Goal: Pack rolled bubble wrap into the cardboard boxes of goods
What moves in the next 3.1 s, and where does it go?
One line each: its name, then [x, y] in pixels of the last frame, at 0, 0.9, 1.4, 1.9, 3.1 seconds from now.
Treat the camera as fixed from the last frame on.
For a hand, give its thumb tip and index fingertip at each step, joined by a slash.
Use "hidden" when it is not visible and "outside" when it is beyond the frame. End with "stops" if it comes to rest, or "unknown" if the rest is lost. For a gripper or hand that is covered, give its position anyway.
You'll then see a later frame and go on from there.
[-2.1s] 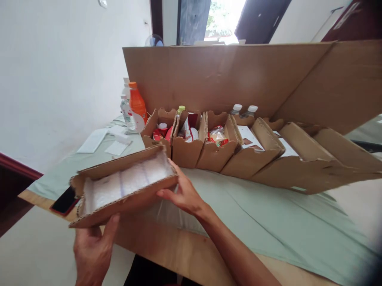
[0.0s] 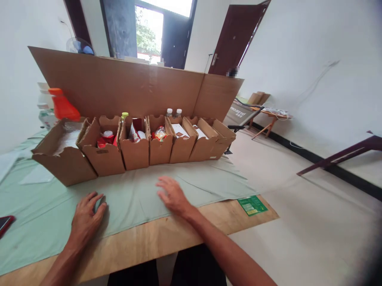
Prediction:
right hand: [159, 192]/[155, 185] [214, 127]/[216, 125] [212, 135]/[213, 134] [215, 141]/[216, 138] [177, 204]/[171, 196]

